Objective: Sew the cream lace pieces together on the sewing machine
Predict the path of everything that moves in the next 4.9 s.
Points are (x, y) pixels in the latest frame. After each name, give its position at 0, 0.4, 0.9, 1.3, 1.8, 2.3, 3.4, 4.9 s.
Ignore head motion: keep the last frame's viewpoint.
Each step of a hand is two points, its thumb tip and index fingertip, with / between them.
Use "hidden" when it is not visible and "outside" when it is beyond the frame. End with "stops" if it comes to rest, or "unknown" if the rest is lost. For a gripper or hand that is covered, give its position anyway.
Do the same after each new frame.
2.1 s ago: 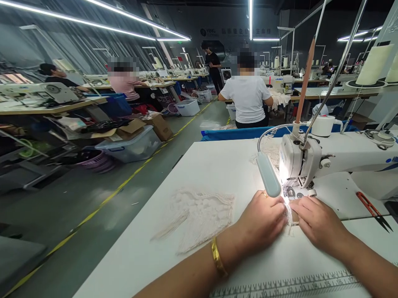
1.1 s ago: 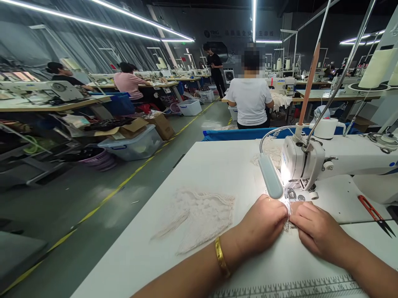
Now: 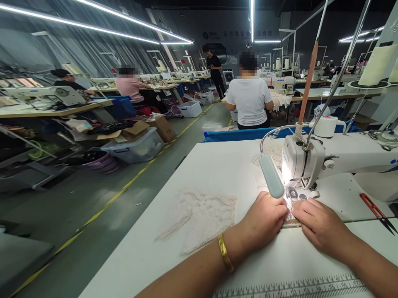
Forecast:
cream lace piece: (289, 211) (289, 206) (289, 203) (290, 202) (288, 202) (288, 201) (287, 197) (287, 198)
left hand: (283, 211)/(287, 220) (285, 211)/(288, 220) (288, 208)/(289, 215) (289, 209)/(290, 215) (283, 202)/(282, 211) (286, 197)/(286, 206) (286, 202)/(288, 213) (283, 204)/(281, 215)
right hand: (306, 219)/(295, 222) (307, 220)/(295, 222) (305, 217)/(293, 217) (304, 216)/(292, 216) (305, 214)/(291, 212) (305, 216)/(294, 218) (302, 211)/(289, 207) (305, 216)/(291, 214)

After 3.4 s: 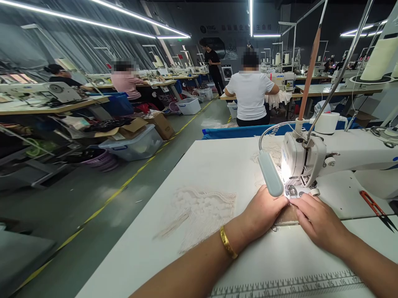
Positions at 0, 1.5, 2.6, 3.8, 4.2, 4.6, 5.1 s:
cream lace piece: (286, 195) (286, 195) (285, 196) (270, 179) (264, 165) stops
cream lace piece: (203, 214) (203, 214) (203, 214) (203, 214) (203, 214) (203, 214) (212, 222)
left hand: (286, 200)/(287, 211) (283, 202)/(280, 213) (282, 208)/(284, 216) (284, 197)/(284, 203) (277, 172)/(276, 171) (227, 172)/(228, 173) (207, 220)/(206, 227)
right hand: (301, 209)/(289, 205) (305, 214)/(290, 212) (305, 214)/(289, 209) (303, 203)/(296, 192) (301, 207)/(293, 199) (302, 213)/(295, 203) (302, 213)/(296, 207)

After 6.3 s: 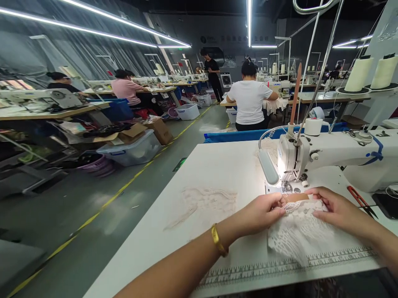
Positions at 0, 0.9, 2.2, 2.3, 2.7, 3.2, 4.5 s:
cream lace piece: (300, 225) (280, 220) (280, 221) (279, 222) (281, 224) (277, 222) (284, 224)
left hand: (288, 213)/(283, 218) (284, 207)/(281, 199) (276, 204)/(289, 209) (276, 204)/(290, 209) (281, 207)/(287, 208) (271, 200)/(274, 195) (275, 206)/(275, 216)
right hand: (316, 212)/(306, 195) (306, 229)/(298, 227) (292, 237)/(294, 244) (290, 237)/(293, 246) (293, 240)/(296, 251) (293, 221)/(286, 219) (304, 215)/(291, 218)

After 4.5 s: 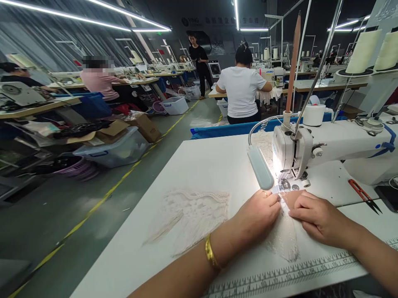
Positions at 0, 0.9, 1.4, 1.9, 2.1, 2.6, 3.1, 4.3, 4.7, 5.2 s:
cream lace piece: (284, 228) (280, 214) (280, 214) (281, 210) (284, 207) (283, 206) (283, 206) (282, 197) (281, 194) (281, 193)
left hand: (273, 207)/(273, 218) (277, 199)/(279, 195) (278, 198)/(279, 195) (277, 200)/(279, 205) (279, 209)/(278, 219) (276, 207)/(278, 214) (280, 203)/(279, 213) (278, 201)/(282, 208) (279, 199)/(282, 207) (275, 204)/(278, 212)
right hand: (305, 216)/(290, 220) (297, 207)/(285, 207) (299, 208)/(284, 206) (298, 204)/(284, 202) (298, 205)/(290, 209) (295, 216)/(284, 219) (297, 211)/(285, 214) (297, 210)/(285, 212) (297, 209)/(285, 210) (298, 207)/(283, 205)

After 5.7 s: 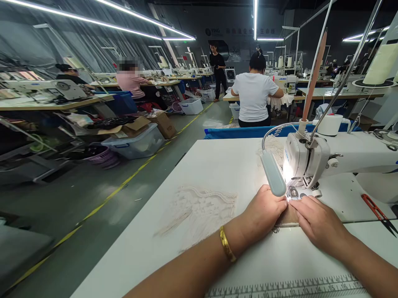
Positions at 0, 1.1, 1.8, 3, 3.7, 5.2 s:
cream lace piece: (287, 196) (267, 173) (261, 176) stops
cream lace piece: (203, 213) (203, 213) (203, 213) (285, 256) (291, 230) (284, 235)
left hand: (285, 205)/(287, 212) (284, 199)/(276, 187) (230, 169)/(234, 168) (281, 223)/(275, 211) (292, 202)/(287, 220) (278, 207)/(282, 201)
right hand: (304, 211)/(290, 208) (303, 209)/(298, 200) (306, 211)/(302, 200) (288, 241)/(288, 241) (301, 219)/(293, 207) (299, 240)/(295, 243)

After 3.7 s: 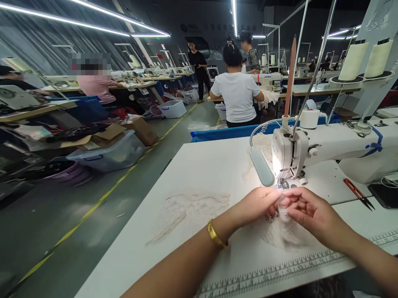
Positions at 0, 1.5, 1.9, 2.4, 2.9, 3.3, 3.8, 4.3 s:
cream lace piece: (283, 219) (277, 224) (276, 223) (280, 223) (281, 216) (281, 212) (281, 212) (284, 207)
left hand: (283, 193)/(279, 210) (271, 199)/(274, 194) (268, 199)/(273, 199) (272, 200)/(271, 211) (280, 204)/(276, 206) (278, 201)/(278, 196) (279, 200)/(279, 197) (277, 202)/(277, 208)
right hand: (291, 207)/(284, 197) (291, 226)/(287, 229) (286, 209)/(279, 208) (299, 209)/(284, 209) (299, 210)/(284, 210) (298, 207)/(285, 209) (298, 207)/(284, 208) (297, 206)/(288, 210)

